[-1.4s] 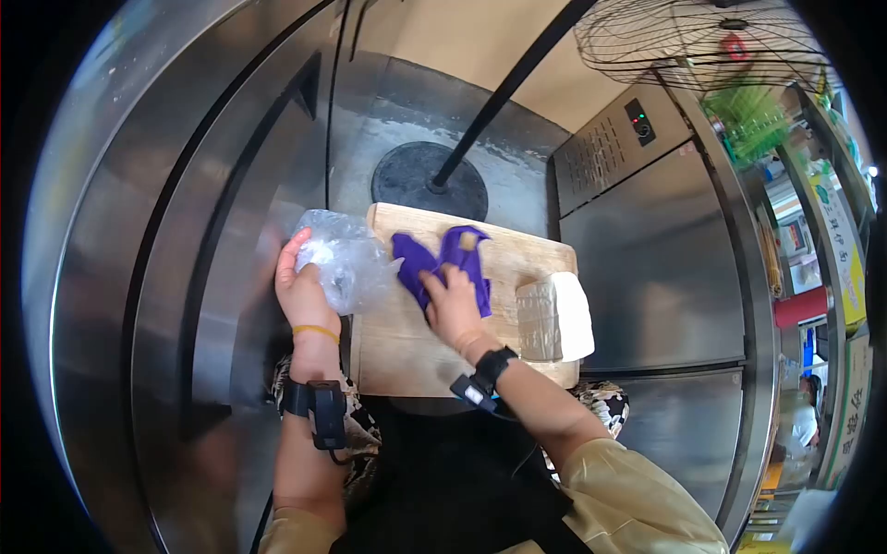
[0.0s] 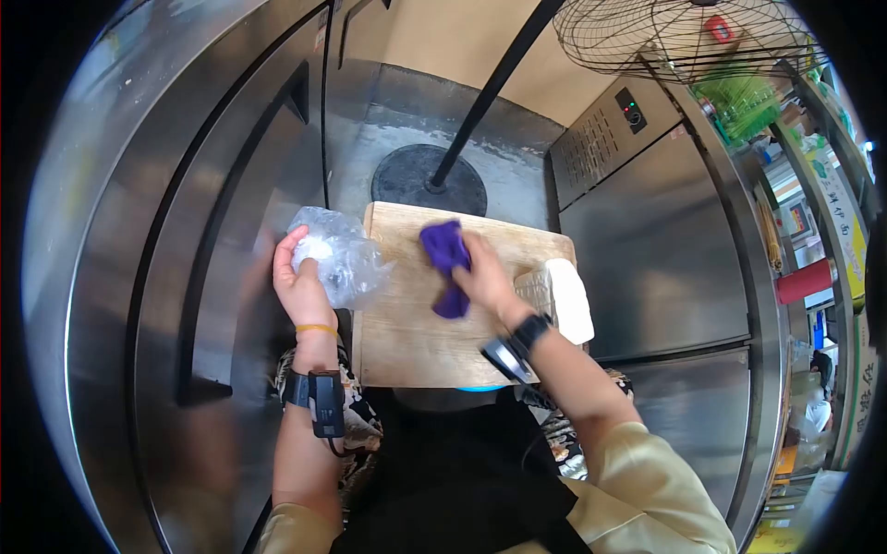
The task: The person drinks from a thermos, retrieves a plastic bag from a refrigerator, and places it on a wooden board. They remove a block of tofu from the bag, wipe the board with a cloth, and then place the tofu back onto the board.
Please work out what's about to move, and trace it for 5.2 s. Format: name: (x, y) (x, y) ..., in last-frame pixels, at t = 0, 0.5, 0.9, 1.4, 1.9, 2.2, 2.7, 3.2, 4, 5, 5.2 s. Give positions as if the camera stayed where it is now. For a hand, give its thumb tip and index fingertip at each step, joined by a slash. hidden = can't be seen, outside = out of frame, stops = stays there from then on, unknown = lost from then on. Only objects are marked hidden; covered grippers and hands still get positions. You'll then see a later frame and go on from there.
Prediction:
purple cloth: (446, 260) (399, 391) (476, 238) (459, 237) (480, 366) (552, 351) (535, 272) (747, 165) (762, 199) stops
clear plastic bag: (340, 258) (338, 259) (331, 257) (343, 267) (358, 278) (356, 283) (362, 284) (379, 280) (486, 386) (661, 453) outside
left hand: (314, 261)/(305, 228) (314, 260)/(305, 226) (311, 263)/(303, 231) (317, 260)/(309, 227) (333, 264)/(334, 232) (330, 272)/(332, 241) (337, 274)/(343, 243) (358, 277)/(360, 239) (487, 396)/(485, 355) (429, 329)/(431, 317) (385, 303)/(382, 297)
right hand: (459, 277)/(457, 241) (441, 402)/(409, 388) (469, 244)/(474, 229) (471, 266)/(461, 247) (529, 398)/(512, 380) (589, 381)/(582, 359) (580, 305)/(569, 292) (792, 228)/(801, 208) (497, 379)/(494, 349) (651, 470)/(666, 455) outside/(635, 550)

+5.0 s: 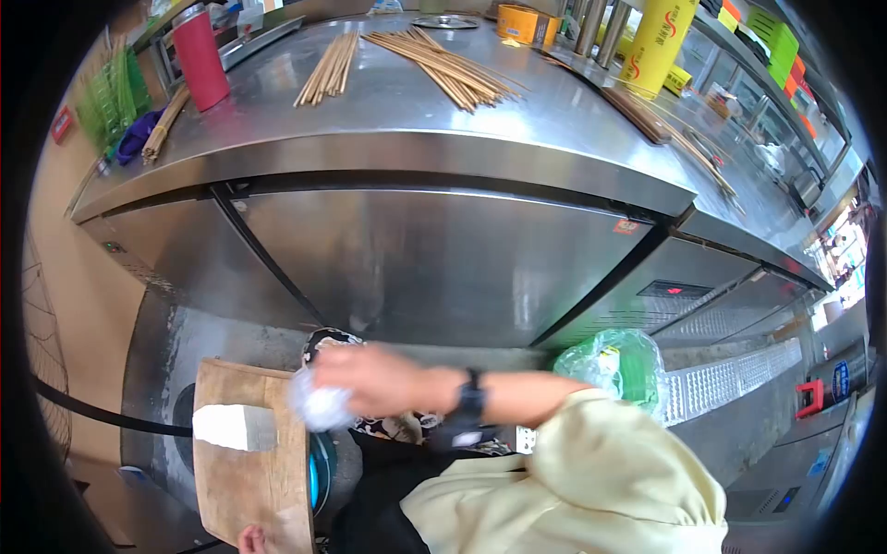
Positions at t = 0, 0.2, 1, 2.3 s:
clear plastic bag: (320, 399) (558, 351) hidden hidden
white tofu block: (234, 427) (234, 427) (234, 427) (222, 492)
left hand: (256, 532)/(251, 524) (248, 549)/(249, 545) (258, 545)/(258, 542) (234, 516)/(236, 501)
right hand: (354, 398)/(325, 388) (564, 347)/(551, 333) (618, 366)/(624, 358) (240, 506)/(220, 488)

